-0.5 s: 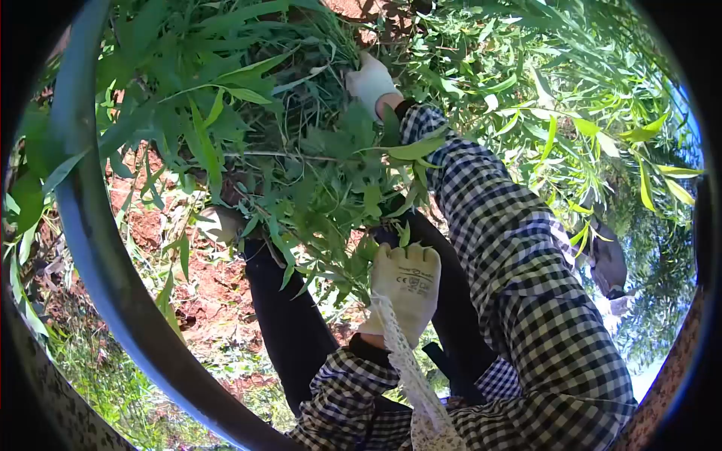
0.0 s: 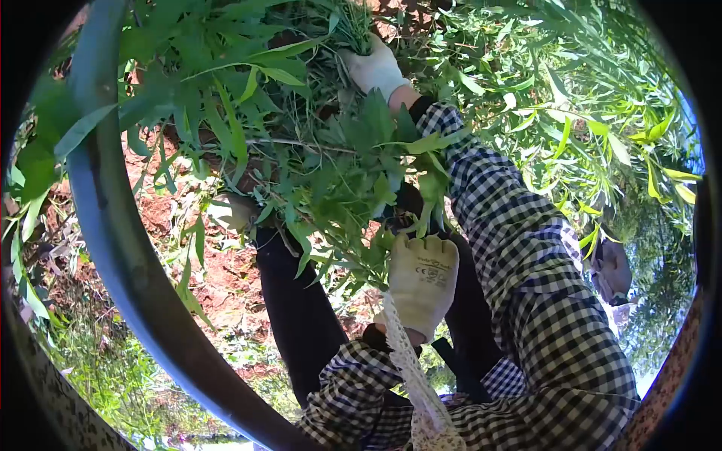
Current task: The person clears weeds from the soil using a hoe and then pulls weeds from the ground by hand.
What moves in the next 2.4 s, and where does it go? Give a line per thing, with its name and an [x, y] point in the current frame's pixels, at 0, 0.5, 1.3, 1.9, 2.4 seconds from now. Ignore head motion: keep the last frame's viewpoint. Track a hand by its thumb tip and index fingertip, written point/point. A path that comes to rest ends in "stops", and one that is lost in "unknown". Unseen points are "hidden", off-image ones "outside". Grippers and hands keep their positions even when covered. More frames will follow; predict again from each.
bunch of leafy green weeds: [344, 197] [352, 205] [305, 201] [315, 211] [306, 205]
clump of grassy weeds: [350, 39] [296, 142] [292, 115] hidden hidden
left hand: [443, 264]/[441, 252] [447, 261]/[445, 249] [454, 258]/[450, 240] [447, 258]/[441, 246] [453, 259]/[448, 244]
right hand: [341, 59]/[345, 43] [303, 107]/[292, 104] [327, 83]/[324, 83] [398, 134]/[395, 132] [314, 120]/[307, 107]

